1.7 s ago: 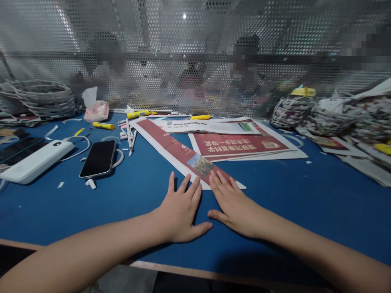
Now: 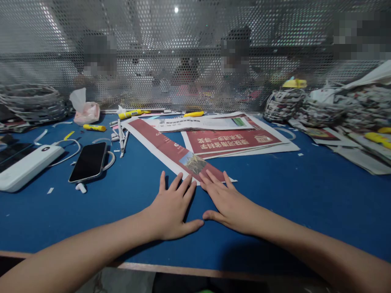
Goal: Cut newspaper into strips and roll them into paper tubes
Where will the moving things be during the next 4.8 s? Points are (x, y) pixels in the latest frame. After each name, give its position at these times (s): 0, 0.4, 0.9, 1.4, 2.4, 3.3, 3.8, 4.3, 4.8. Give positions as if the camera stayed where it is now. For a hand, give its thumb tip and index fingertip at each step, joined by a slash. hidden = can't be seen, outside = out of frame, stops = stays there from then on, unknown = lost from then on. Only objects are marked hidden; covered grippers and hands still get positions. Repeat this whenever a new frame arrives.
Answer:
red and white newspaper strip: (174, 150) (174, 150) (173, 150) (171, 149) (167, 148) (166, 147) (167, 147) (172, 160) (178, 165)
left hand: (205, 223)/(199, 183) (206, 215)/(199, 178) (204, 210)/(194, 175) (186, 194)/(190, 173) (184, 192)/(187, 173) (200, 200)/(198, 177) (200, 199)/(199, 178) (221, 241)/(218, 207) (232, 236)/(223, 212)

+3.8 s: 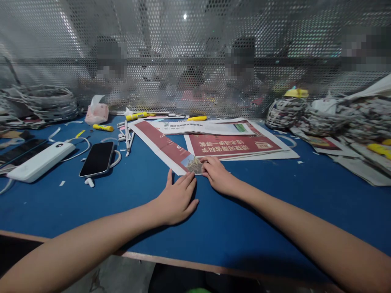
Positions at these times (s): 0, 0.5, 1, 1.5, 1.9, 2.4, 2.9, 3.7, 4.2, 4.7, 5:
red and white newspaper strip: (170, 149) (175, 161) (179, 166) (181, 167) (179, 165) (177, 164) (175, 164) (172, 162) (169, 160) stops
left hand: (198, 199)/(199, 180) (216, 237)/(215, 207) (227, 234)/(220, 212) (224, 236)/(219, 209) (225, 236)/(216, 204) (225, 232)/(214, 197) (224, 227)/(213, 193) unknown
right hand: (205, 172)/(201, 175) (218, 193)/(214, 196) (229, 210)/(221, 210) (227, 220)/(216, 209) (221, 218)/(214, 201) (215, 221)/(210, 195) (212, 219)/(209, 190) (209, 213)/(206, 184) (208, 207)/(205, 179) (213, 184)/(211, 186) (215, 184)/(214, 188)

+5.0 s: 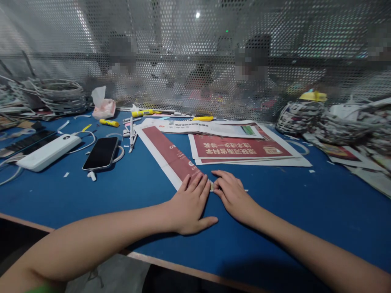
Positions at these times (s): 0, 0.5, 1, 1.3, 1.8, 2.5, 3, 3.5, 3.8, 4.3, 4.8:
red and white newspaper strip: (172, 158) (178, 164) (182, 164) (182, 162) (180, 161) (177, 158) (174, 155) (171, 153) stops
left hand: (220, 221)/(212, 184) (218, 229)/(213, 199) (219, 229)/(212, 198) (220, 226)/(212, 194) (221, 229)/(214, 187) (219, 210)/(213, 177) (202, 183)/(203, 184) (194, 172)/(194, 175) (194, 169)/(193, 174) (184, 167)/(190, 169) (191, 167)/(193, 171)
right hand: (217, 187)/(215, 192) (221, 194)/(219, 198) (222, 204)/(217, 205) (219, 210)/(211, 197) (217, 207)/(209, 192) (210, 203)/(207, 181) (209, 200)/(207, 178) (233, 178)/(229, 184) (238, 176)/(234, 184) (238, 171)/(242, 183) (234, 172)/(237, 182)

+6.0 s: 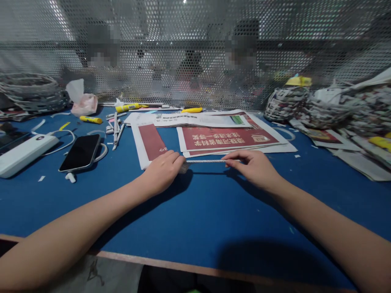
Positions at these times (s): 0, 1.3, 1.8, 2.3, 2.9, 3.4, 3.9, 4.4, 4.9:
red and white newspaper strip: (153, 146) (154, 147) (166, 162) (172, 162) (170, 168) (169, 168) (168, 167) (164, 163) (161, 161)
left hand: (176, 162)/(181, 165) (187, 166)/(185, 169) (196, 184)/(199, 181) (162, 176)/(165, 180) (186, 207)/(191, 202) (205, 232)/(203, 205) (211, 241)/(210, 205) (209, 236)/(210, 201) (207, 228)/(202, 193)
right hand: (223, 160)/(222, 162) (221, 172)/(216, 173) (213, 186)/(209, 188) (218, 181)/(215, 186) (217, 189)/(216, 196) (217, 201)/(208, 193) (214, 205)/(200, 189) (215, 197)/(198, 182) (203, 194)/(193, 174)

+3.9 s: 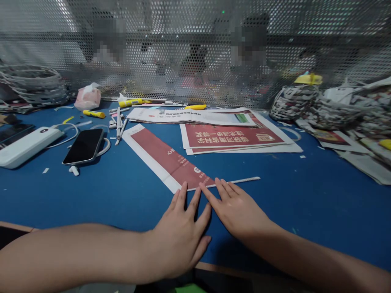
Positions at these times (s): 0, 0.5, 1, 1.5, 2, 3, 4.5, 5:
red and white newspaper strip: (171, 164) (167, 160) (164, 157) (161, 155) (165, 160) (163, 164) (157, 148) (157, 141)
left hand: (212, 238)/(212, 203) (210, 233)/(213, 198) (208, 225)/(205, 190) (206, 212)/(200, 172) (206, 212)/(203, 181) (210, 223)/(202, 182) (180, 162)/(180, 166) (180, 157)/(177, 160)
right hand: (216, 203)/(202, 186) (217, 195)/(200, 180) (205, 191)/(196, 171) (209, 175)/(201, 168) (220, 180)/(215, 187) (207, 198)/(204, 180) (226, 167)/(224, 166) (230, 164)/(227, 172)

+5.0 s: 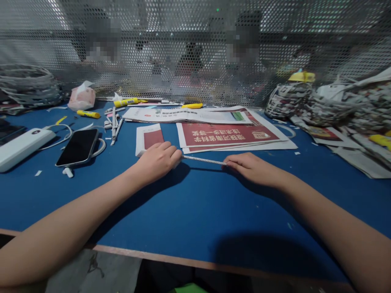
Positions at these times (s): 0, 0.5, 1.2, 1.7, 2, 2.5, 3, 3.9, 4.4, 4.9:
red and white newspaper strip: (153, 140) (152, 138) (149, 133) (162, 144) (164, 142) (164, 163) (169, 158) (176, 167) (170, 160) (167, 153)
left hand: (176, 156)/(173, 159) (170, 150)/(171, 155) (167, 144)/(167, 150) (172, 159)/(174, 167) (167, 158)/(172, 158) (195, 181)/(193, 182) (195, 183)/(199, 174) (188, 210)/(195, 193) (204, 210)/(195, 176) (198, 190)/(193, 163)
right hand: (226, 162)/(223, 170) (231, 155)/(229, 158) (230, 157)/(229, 155) (237, 159)/(226, 156) (235, 160)/(220, 157) (216, 185)/(205, 179) (218, 183)/(214, 184) (219, 195)/(211, 196) (198, 194)/(201, 171) (205, 174)/(198, 166)

